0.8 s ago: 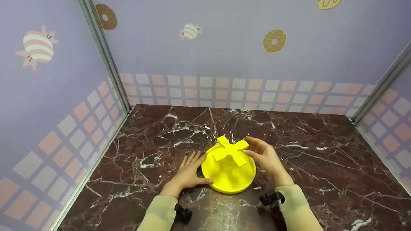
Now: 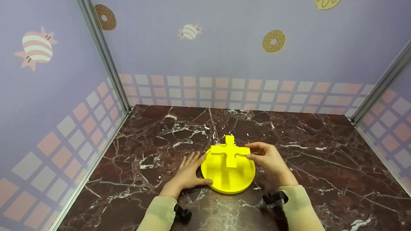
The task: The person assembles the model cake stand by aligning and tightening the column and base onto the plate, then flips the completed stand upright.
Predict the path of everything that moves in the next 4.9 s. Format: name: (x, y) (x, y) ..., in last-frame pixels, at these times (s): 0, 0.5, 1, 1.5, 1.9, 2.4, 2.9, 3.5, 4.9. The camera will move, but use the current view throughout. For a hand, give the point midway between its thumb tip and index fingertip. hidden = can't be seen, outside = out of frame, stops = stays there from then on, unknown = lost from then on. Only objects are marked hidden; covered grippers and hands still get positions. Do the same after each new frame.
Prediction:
right hand: (243, 148) (240, 155) (238, 159) (250, 144) (243, 142) (241, 143) (240, 142) (241, 143) (250, 156)

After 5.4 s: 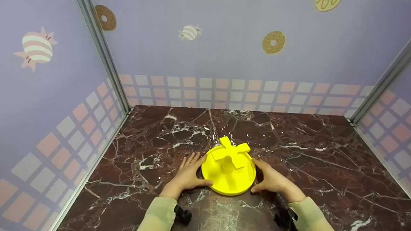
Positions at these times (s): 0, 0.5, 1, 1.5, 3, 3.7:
yellow cross-shaped stand base: (231, 151) (231, 151) (231, 147) (233, 131) (231, 127) hidden
yellow round plate: (229, 173) (228, 172) (229, 168) (232, 159) (231, 151) (233, 150)
right hand: (250, 171) (247, 171) (247, 168) (253, 157) (255, 150) (260, 147)

